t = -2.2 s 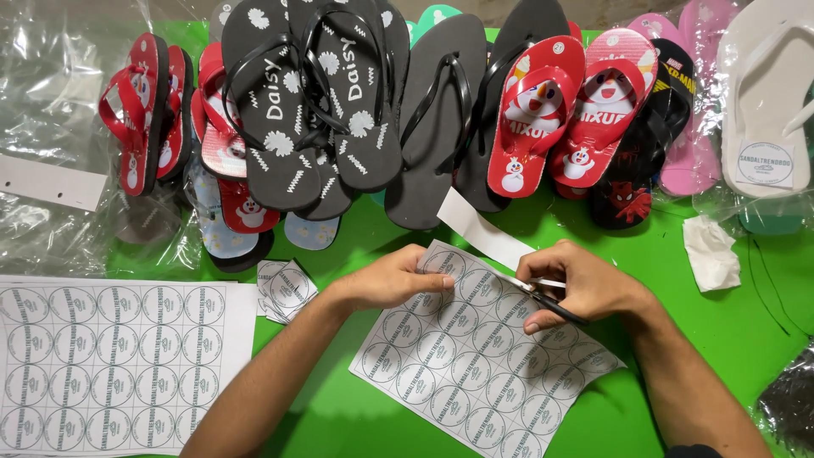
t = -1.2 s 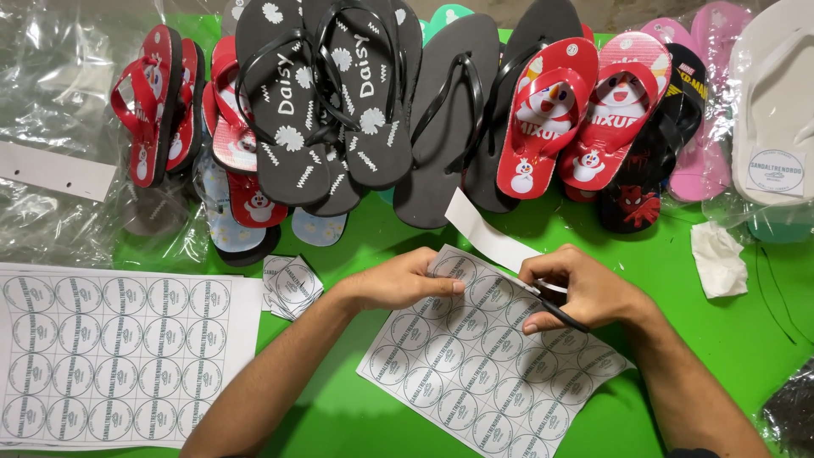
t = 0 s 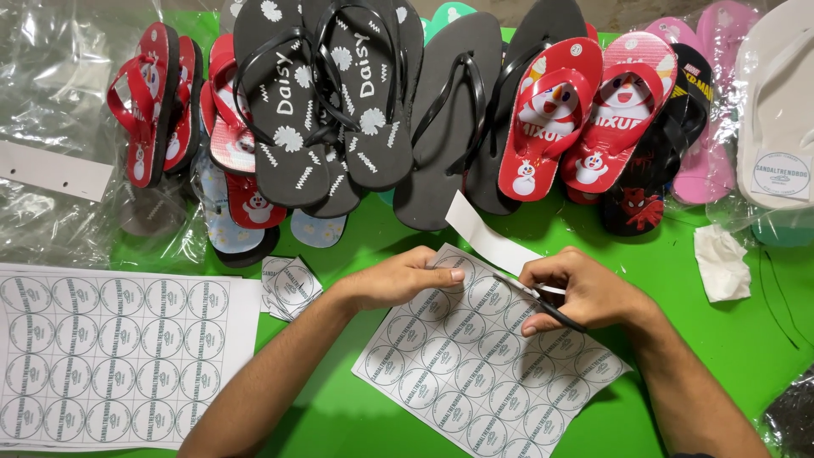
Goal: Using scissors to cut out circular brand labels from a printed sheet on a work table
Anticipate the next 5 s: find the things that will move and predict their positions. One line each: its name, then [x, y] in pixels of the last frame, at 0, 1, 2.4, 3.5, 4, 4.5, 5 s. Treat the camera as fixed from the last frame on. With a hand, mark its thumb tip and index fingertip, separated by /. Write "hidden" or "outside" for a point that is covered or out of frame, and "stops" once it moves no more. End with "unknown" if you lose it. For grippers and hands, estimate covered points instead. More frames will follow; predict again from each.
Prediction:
black-handled scissors: [541, 300] [546, 307] [544, 304] [549, 308] [549, 308] [551, 308] [565, 302]
printed sheet of circular labels: [487, 358] [496, 364] [496, 361] [500, 364] [502, 366] [511, 371] [518, 364]
left hand: [458, 277]/[458, 296] [469, 287]/[470, 307] [469, 286]/[474, 303] unknown
right hand: [518, 333]/[536, 308] [521, 342]/[537, 311] [518, 335]/[545, 310] [527, 343]/[551, 312] [530, 345]/[551, 315] [539, 346]/[549, 313] [553, 343]/[561, 313]

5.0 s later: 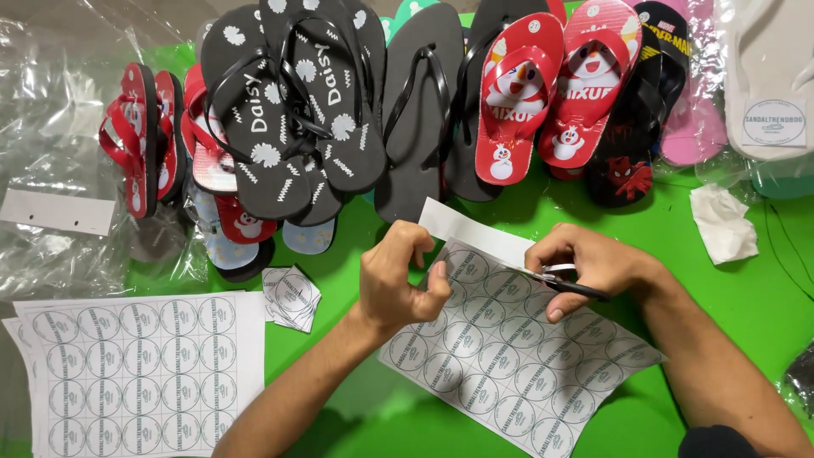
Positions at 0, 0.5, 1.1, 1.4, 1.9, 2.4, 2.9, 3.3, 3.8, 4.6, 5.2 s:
black-handled scissors: [552, 280] [546, 287] [530, 291] [526, 289] [522, 290] stops
printed sheet of circular labels: [511, 346] [504, 355] [485, 357] [480, 359] [479, 358] [476, 357] stops
left hand: [441, 265]/[431, 251] [471, 285]/[446, 298] [462, 282]/[428, 298] stops
right hand: [543, 322]/[551, 291] [534, 328]/[540, 299] [514, 330]/[527, 297] [507, 328]/[524, 297] [504, 326]/[523, 298] [500, 324]/[519, 297] [499, 324]/[517, 297] [500, 326]/[519, 298] [500, 328]/[518, 298] [499, 324]/[515, 297] [498, 320]/[513, 295]

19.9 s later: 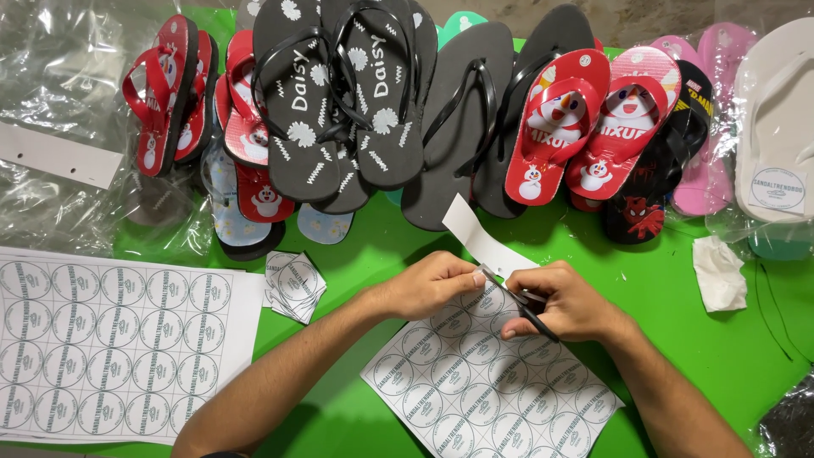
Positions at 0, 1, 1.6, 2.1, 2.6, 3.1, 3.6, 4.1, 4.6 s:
black-handled scissors: [520, 304] [520, 306] [521, 306] [521, 300] [528, 301] [529, 305] [567, 282] [554, 310] [629, 261]
thin white paper trimming: [529, 295] [529, 294] [529, 296] [509, 276] [534, 214] [498, 237] [493, 231] [481, 229] [487, 252]
left hand: [486, 281]/[449, 293] [488, 285]/[450, 295] [489, 284]/[450, 296] [489, 287]/[449, 297] [491, 292]/[453, 305] [482, 298]/[493, 321] [487, 280]/[441, 296] [473, 287]/[499, 312] [484, 284]/[501, 307]
right hand: [499, 332]/[518, 310] [498, 334]/[518, 311] [498, 333]/[517, 311] [500, 328]/[506, 292] [502, 338]/[518, 225] [496, 344]/[493, 252] [537, 317]/[539, 262] [541, 354]/[517, 298] [633, 292]/[582, 250]

